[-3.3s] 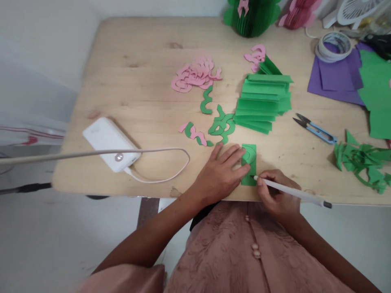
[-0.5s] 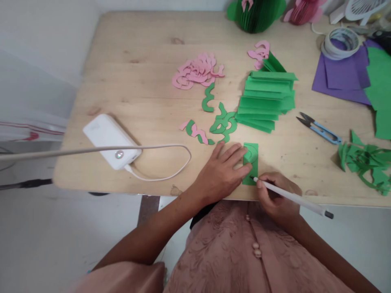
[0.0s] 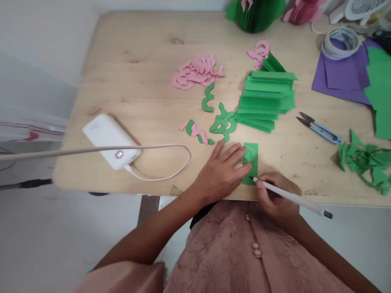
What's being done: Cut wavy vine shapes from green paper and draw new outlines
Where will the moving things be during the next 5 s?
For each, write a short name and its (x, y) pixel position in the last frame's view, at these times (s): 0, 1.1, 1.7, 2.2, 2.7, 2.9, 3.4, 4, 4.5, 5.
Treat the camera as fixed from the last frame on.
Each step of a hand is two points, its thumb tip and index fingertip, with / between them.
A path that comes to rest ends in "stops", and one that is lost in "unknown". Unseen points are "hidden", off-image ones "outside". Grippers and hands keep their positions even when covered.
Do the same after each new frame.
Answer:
white pen with dark tip: (291, 197) (291, 196) (292, 196) (292, 197) (292, 197) (289, 197) (286, 198) stops
right hand: (258, 181)/(258, 183) (259, 181)/(258, 183) (258, 181)/(259, 183) (258, 181)/(259, 183) (257, 185)/(257, 186) (256, 186)/(256, 188) (254, 187)/(253, 189) (252, 188)/(251, 189) (253, 187)/(253, 188) (255, 185)/(254, 187)

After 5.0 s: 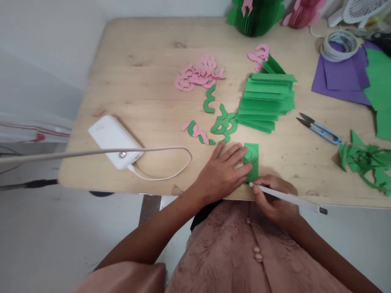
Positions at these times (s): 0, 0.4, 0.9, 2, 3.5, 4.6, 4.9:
white pen with dark tip: (287, 197) (288, 197) (290, 197) (293, 194) (292, 194) (282, 203) (278, 203)
right hand: (255, 185)/(254, 187) (256, 184)/(255, 186) (257, 183)/(257, 185) (260, 180)/(260, 183) (260, 180)/(260, 182) (262, 182)/(254, 172) (260, 181)/(253, 173)

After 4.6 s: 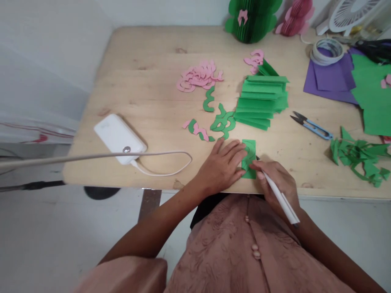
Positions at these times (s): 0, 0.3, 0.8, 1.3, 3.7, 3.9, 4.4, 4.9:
white pen with dark tip: (277, 192) (274, 192) (273, 192) (298, 190) (323, 175) (284, 179) (269, 178) (268, 180)
right hand: (259, 174)/(251, 164) (257, 173)/(250, 166) (257, 173)/(249, 167) (264, 175)/(259, 168) (289, 180)/(277, 163) (265, 160)/(257, 148) (255, 161)/(251, 152) (254, 160)/(251, 152)

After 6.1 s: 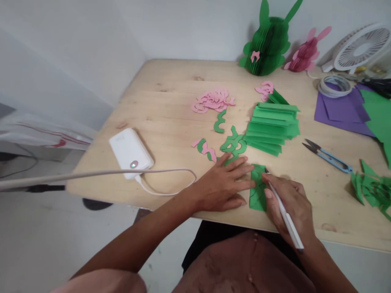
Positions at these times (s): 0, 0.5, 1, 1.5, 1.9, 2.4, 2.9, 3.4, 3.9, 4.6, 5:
white pen with dark tip: (284, 213) (284, 210) (284, 211) (306, 216) (306, 189) (296, 187) stops
right hand: (267, 190)/(262, 178) (267, 190)/(262, 177) (267, 190)/(262, 177) (279, 186)/(275, 172) (267, 176)/(269, 176) (262, 176)/(265, 177) stops

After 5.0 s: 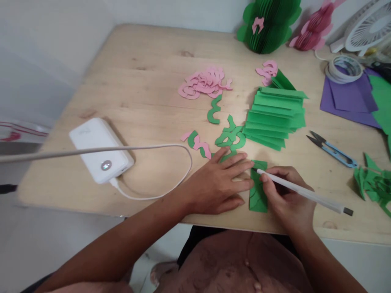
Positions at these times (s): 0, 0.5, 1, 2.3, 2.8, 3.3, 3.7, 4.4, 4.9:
white pen with dark tip: (302, 190) (304, 192) (305, 192) (310, 194) (313, 196) (309, 194) (311, 196) (300, 217) (291, 218)
right hand: (263, 175)/(265, 176) (264, 175)/(267, 176) (266, 175)/(268, 176) (269, 177)/(271, 179) (270, 177)/(273, 180) (269, 177)/(272, 179) (271, 177)/(273, 182) (273, 187)/(267, 174) (271, 186)/(263, 176)

